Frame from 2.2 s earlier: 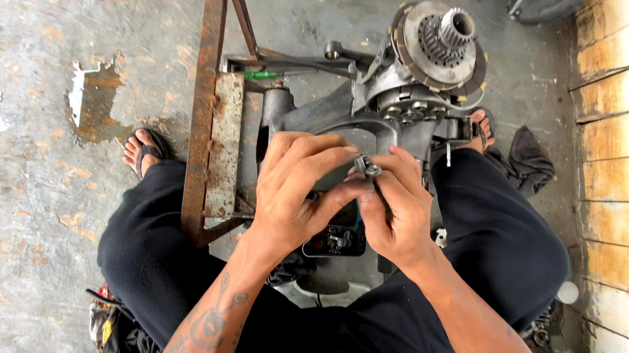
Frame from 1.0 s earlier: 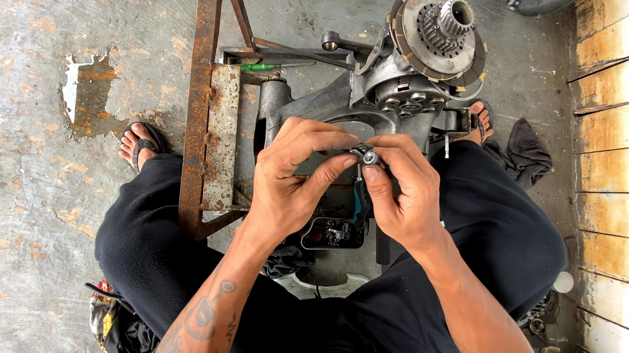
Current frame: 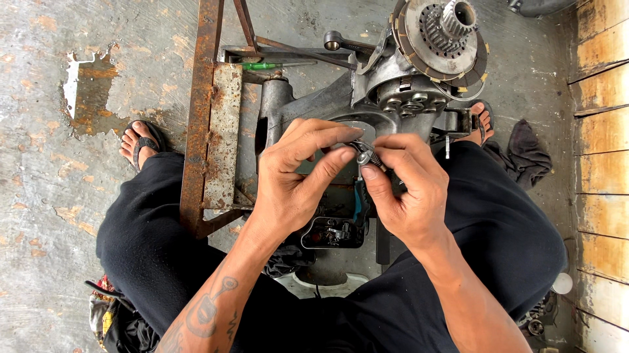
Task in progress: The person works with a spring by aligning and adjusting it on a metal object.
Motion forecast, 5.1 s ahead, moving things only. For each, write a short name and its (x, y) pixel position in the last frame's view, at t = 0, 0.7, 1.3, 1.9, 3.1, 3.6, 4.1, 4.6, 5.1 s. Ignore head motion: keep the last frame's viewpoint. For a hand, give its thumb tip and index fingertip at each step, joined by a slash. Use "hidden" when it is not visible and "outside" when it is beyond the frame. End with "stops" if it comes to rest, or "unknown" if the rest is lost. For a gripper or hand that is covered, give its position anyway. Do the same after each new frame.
small metal lever with spring-loaded pin: (366, 156) (362, 158) (357, 159) (372, 157) (363, 172) (365, 172) (365, 169) (366, 169) (361, 164)
left hand: (351, 152)/(358, 134) (352, 154)/(355, 150) (349, 149)/(351, 146) (365, 183)/(373, 140) (346, 168)/(362, 161) (353, 169)/(363, 162) (350, 169)/(362, 162) (351, 168)/(366, 164) (348, 162)/(352, 170)
right hand: (367, 161)/(370, 159) (348, 186)/(376, 152) (345, 190)/(365, 131) (363, 183)/(388, 140) (354, 197)/(382, 171) (347, 200)/(383, 174) (354, 190)/(380, 177) (359, 189)/(382, 176) (355, 187)/(374, 168)

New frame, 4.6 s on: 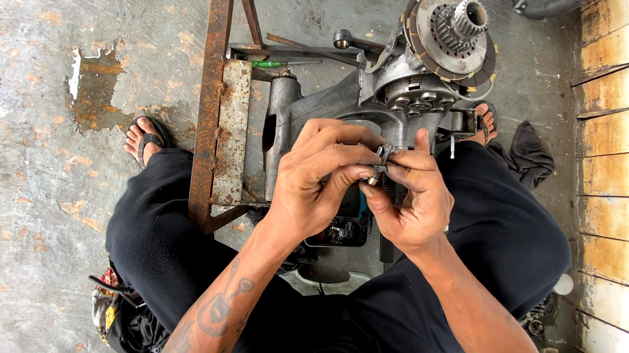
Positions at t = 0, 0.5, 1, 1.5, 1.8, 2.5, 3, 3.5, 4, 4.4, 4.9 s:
small metal lever with spring-loaded pin: (378, 166) (374, 161) (370, 156) (367, 144) (367, 148) (362, 142) (363, 145) (361, 148) (359, 150) (331, 164) (313, 170)
left hand: (366, 165)/(380, 161) (362, 159)/(366, 167) (362, 153)/(369, 144) (360, 145)/(362, 135) (357, 137)/(364, 133) (356, 141)/(358, 134) (358, 138)/(363, 122) (363, 159)/(363, 137) (353, 157)/(354, 154) (339, 172)/(343, 165) (312, 176)/(315, 174)
right hand: (370, 186)/(393, 174) (366, 184)/(386, 165) (356, 179)/(384, 151) (362, 166)/(383, 139) (355, 169)/(378, 142) (357, 163)/(357, 151) (367, 159)/(359, 160) (380, 154)/(364, 162) (379, 144)/(363, 172) (348, 157)/(341, 186) (329, 164)/(324, 195)

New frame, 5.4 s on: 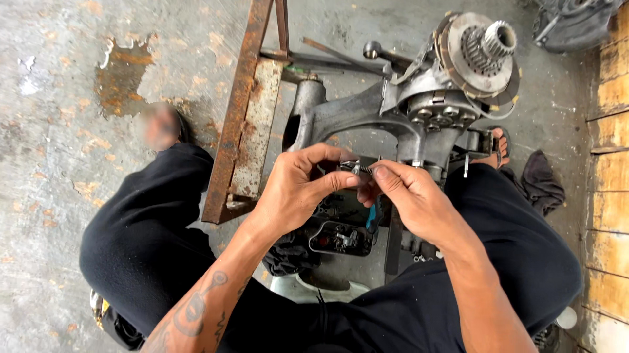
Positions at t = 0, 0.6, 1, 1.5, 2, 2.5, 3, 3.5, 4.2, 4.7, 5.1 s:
small metal lever with spring-loaded pin: (357, 168) (363, 174) (367, 176) (366, 182) (369, 179) (368, 182) (364, 184) (365, 193) (365, 176) (364, 173) (358, 169)
left hand: (357, 172)/(356, 158) (361, 178)/(364, 163) (365, 178)/(369, 166) (372, 187)/(370, 178) (372, 197)/(367, 183) (376, 191)/(376, 171) (364, 187)/(366, 174) (368, 192)/(368, 183) (367, 186)/(363, 161) (369, 190)/(365, 172) (360, 178)/(359, 171)
right hand: (374, 166)/(358, 193) (379, 178)/(370, 191) (383, 177)/(372, 192) (380, 178)/(369, 197) (387, 178)/(376, 194) (385, 178)/(374, 204) (381, 182)/(372, 210) (375, 188)/(371, 202) (380, 180)/(364, 191) (383, 171)/(365, 181) (369, 181)/(354, 194)

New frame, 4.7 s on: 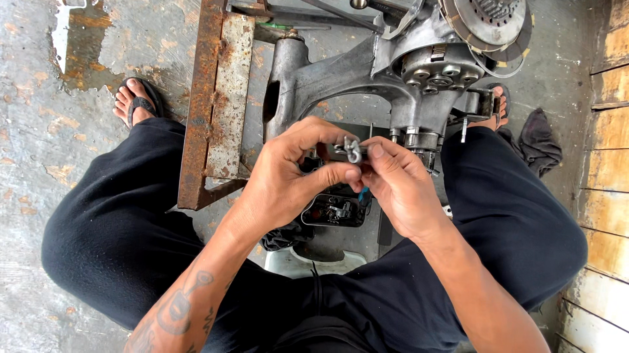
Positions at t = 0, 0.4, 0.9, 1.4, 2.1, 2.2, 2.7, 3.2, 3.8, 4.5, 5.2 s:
small metal lever with spring-loaded pin: (353, 150) (345, 146) (347, 142) (347, 147) (355, 156) (355, 153) (352, 143) (354, 143) (355, 139) (352, 134) (360, 139)
left hand: (358, 171)/(354, 150) (348, 158)/(347, 149) (346, 155)/(342, 123) (344, 159)/(347, 125) (350, 172)/(355, 135) (352, 168)/(357, 132) (350, 157)/(340, 130) (354, 158)/(344, 131) (353, 153)/(345, 127) (356, 148)/(343, 134) (357, 154)/(348, 102)
right hand: (375, 146)/(355, 158) (358, 159)/(343, 173) (355, 162)/(340, 169) (350, 167)/(342, 175) (362, 168)/(354, 181) (361, 168)/(353, 177) (356, 162)/(348, 171) (357, 160)/(352, 172) (357, 156)/(351, 175) (352, 144)/(351, 152) (361, 152)/(361, 147)

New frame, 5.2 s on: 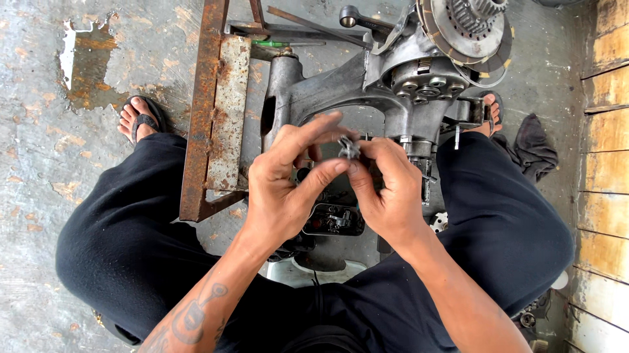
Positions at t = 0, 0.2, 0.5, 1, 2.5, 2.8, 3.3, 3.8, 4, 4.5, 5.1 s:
small metal lever with spring-loaded pin: (349, 149) (361, 162) (355, 157) (348, 157) (339, 154) (346, 149) (347, 143) (338, 142) (344, 146) (354, 147) (340, 145)
left hand: (345, 163)/(335, 115) (356, 176)/(352, 137) (354, 169)/(349, 139) (353, 162)/(343, 146) (327, 143)/(334, 140) (347, 147)/(346, 140) (339, 139)/(345, 140) (337, 140)/(333, 142) (336, 140)/(338, 145) (348, 147)/(348, 148) (331, 135)/(345, 132)
right hand: (351, 161)/(351, 156) (357, 165)/(350, 153) (349, 174)/(337, 178) (344, 178)/(333, 188) (337, 188)/(353, 146) (338, 169)/(363, 138) (345, 162)/(360, 135) (331, 160)/(353, 141) (331, 169)/(356, 145) (343, 154)/(358, 151) (327, 171)/(366, 123)

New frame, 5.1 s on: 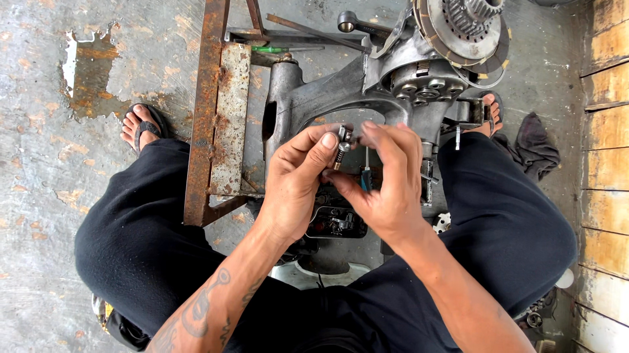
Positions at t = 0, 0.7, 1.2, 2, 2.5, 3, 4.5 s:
small metal lever with spring-loaded pin: (342, 146) (357, 145) (340, 154) (348, 143) (354, 139) (356, 142) (354, 150)
left hand: (333, 137)/(346, 133) (365, 163)/(357, 136) (339, 139)/(348, 134) (349, 151)/(349, 167) (348, 149)/(356, 139) (350, 148)/(355, 143) (350, 145)/(348, 137)
right hand: (329, 172)/(367, 124) (351, 151)/(366, 139) (341, 168)/(352, 146) (343, 169)/(362, 149) (343, 156)/(366, 147) (340, 155)/(360, 148) (341, 166)/(367, 141)

